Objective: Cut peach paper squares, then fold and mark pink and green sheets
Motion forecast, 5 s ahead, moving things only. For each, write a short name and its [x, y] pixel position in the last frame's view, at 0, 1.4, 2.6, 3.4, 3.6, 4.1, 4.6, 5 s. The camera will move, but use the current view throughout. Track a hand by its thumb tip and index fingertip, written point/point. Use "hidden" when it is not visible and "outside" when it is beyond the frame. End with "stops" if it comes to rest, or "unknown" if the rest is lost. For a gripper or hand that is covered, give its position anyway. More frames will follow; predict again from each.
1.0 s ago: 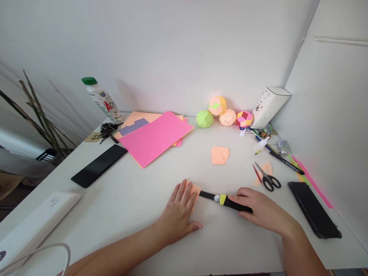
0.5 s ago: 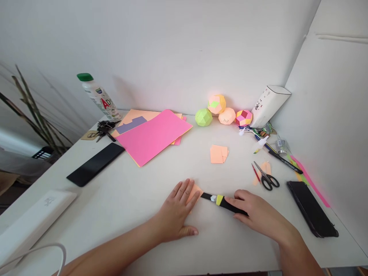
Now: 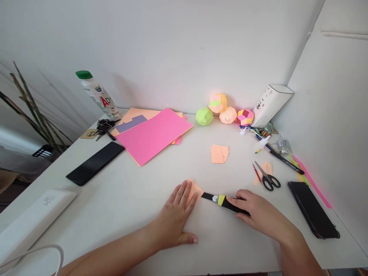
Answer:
black and yellow utility knife: [223, 202] [220, 195] [210, 188] [231, 182] [237, 188] stops
folded peach paper piece: [197, 191] [196, 192] [196, 192] [188, 197] [190, 196] [188, 196] [186, 188] [189, 184]
left hand: [199, 245]/[200, 193] [199, 245]/[200, 193] [199, 245]/[200, 193] [183, 204]/[187, 176] [186, 209]/[187, 176] [192, 206]/[188, 175] [191, 189]/[191, 185] [187, 182]/[186, 182]
right hand: [240, 212]/[225, 201] [233, 200]/[222, 190] [226, 193]/[215, 185] [243, 185]/[234, 175] [221, 191]/[213, 188] [196, 195]/[197, 191] [195, 188]/[191, 188] [200, 183]/[199, 183]

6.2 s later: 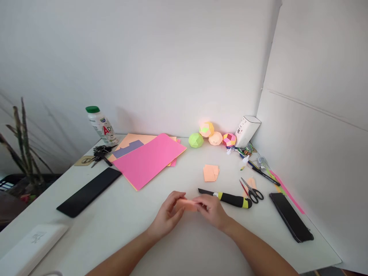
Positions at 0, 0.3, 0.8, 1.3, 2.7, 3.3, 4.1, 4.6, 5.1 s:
black and yellow utility knife: [226, 198] [226, 198] [226, 198] [226, 198] [221, 216] [220, 217] stops
folded peach paper piece: [187, 203] [230, 168] [227, 170] stops
stack of peach paper pieces: [211, 172] [211, 172] [206, 172] [176, 191] [171, 189] stops
left hand: [183, 204]/[186, 196] [181, 200]/[184, 193] [180, 199]/[184, 196] [170, 192]/[175, 185] [183, 234]/[192, 216] [184, 232]/[192, 216] [184, 230]/[193, 217] [189, 224]/[188, 224] [188, 228]/[191, 221]
right hand: [197, 202]/[193, 201] [235, 166]/[235, 167] [202, 175]/[203, 169] [182, 188]/[179, 178] [234, 221]/[220, 217] [233, 223]/[219, 218] [233, 223]/[219, 218] [235, 222]/[221, 218] [236, 224]/[221, 219]

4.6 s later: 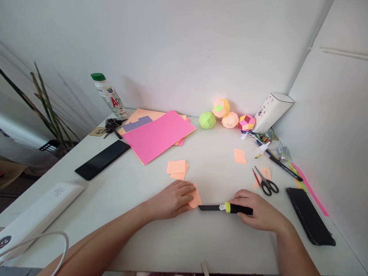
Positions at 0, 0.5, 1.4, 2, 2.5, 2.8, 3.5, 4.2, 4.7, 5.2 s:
black and yellow utility knife: [229, 208] [228, 210] [227, 210] [227, 211] [226, 212] [226, 211] [228, 209] [226, 215] [225, 213] [224, 211]
left hand: [192, 205]/[191, 204] [190, 208]/[195, 203] [192, 209]/[194, 203] [188, 207]/[194, 204] [185, 202]/[196, 202] [182, 205]/[196, 202] [189, 212]/[200, 199] [200, 241]/[204, 197] unknown
right hand: [243, 213]/[227, 205] [243, 214]/[227, 206] [242, 213]/[226, 205] [241, 215]/[224, 207] [240, 216]/[223, 208] [239, 216]/[223, 207] [242, 215]/[226, 205] [241, 231]/[232, 226] [240, 231]/[226, 220] [239, 227]/[225, 213]

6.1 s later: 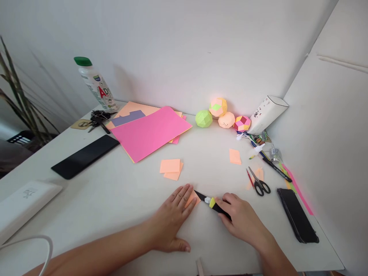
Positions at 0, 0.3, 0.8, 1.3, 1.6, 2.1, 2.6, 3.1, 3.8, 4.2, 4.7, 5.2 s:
black and yellow utility knife: [213, 204] [210, 201] [207, 193] [221, 188] [223, 206] [219, 212] [219, 207] [222, 209] [218, 210] [219, 212] [217, 219] [214, 217]
folded peach paper piece: [193, 199] [193, 198] [193, 198] [190, 202] [186, 194] [182, 196] [182, 194] [186, 196] stops
left hand: [191, 254]/[200, 199] [190, 253]/[200, 199] [191, 250]/[200, 199] [187, 221]/[201, 197] [184, 198]/[191, 193] [182, 207]/[190, 186] [182, 206]/[188, 184] [185, 201]/[189, 195] [183, 199]/[188, 196] [184, 211]/[193, 194] [190, 232]/[197, 193] [190, 237]/[197, 193]
right hand: [222, 211]/[212, 200] [219, 207]/[210, 196] [216, 201]/[208, 190] [226, 195]/[219, 186] [233, 212]/[220, 203] [231, 218]/[215, 208] [232, 214]/[216, 202] [237, 214]/[219, 205] [231, 218]/[215, 206] [233, 221]/[217, 212] [228, 231]/[217, 220] [225, 230]/[213, 217]

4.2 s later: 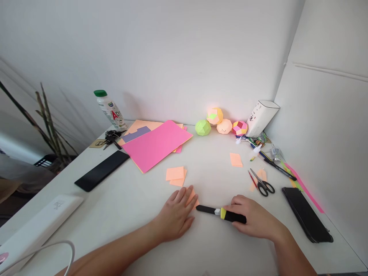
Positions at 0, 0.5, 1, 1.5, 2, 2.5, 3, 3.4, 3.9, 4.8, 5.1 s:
black and yellow utility knife: [224, 214] [222, 221] [219, 220] [217, 214] [214, 206] [210, 201] [212, 200] [218, 199] [226, 196] [226, 196] [217, 191]
folded peach paper piece: [193, 199] [192, 200] [193, 200] [194, 200] [194, 200] [194, 201] [193, 200] [189, 200] [192, 207] [191, 199] [192, 196]
left hand: [191, 216]/[198, 198] [198, 236]/[201, 196] [198, 240]/[201, 197] [197, 243]/[201, 197] unknown
right hand: [238, 222]/[222, 214] [235, 232]/[223, 223] [231, 231]/[219, 219] [227, 222]/[217, 211] [221, 214]/[213, 203] [217, 208]/[210, 197] [220, 206]/[211, 196] [227, 205]/[216, 195] [212, 203]/[211, 190] [236, 170]/[233, 169] [222, 200]/[216, 186]

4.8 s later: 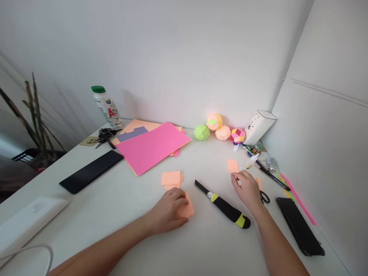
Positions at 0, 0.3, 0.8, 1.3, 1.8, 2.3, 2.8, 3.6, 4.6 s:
black and yellow utility knife: [223, 205] [214, 199] [218, 211] [217, 209] [214, 211] [224, 202] [221, 214] stops
left hand: [184, 218]/[186, 211] [183, 214]/[187, 204] [183, 216]/[188, 195] [182, 217]/[190, 200] [175, 215]/[189, 202] [186, 225]/[182, 209] [185, 211]/[188, 204] [177, 223]/[187, 208] [181, 217]/[190, 202]
right hand: [233, 178]/[230, 176] [218, 208]/[213, 193] [232, 215]/[213, 209] [230, 213]/[212, 207] [227, 215]/[209, 210] [235, 209]/[219, 199] [236, 220]/[216, 212] [232, 217]/[214, 209] [232, 219]/[214, 211]

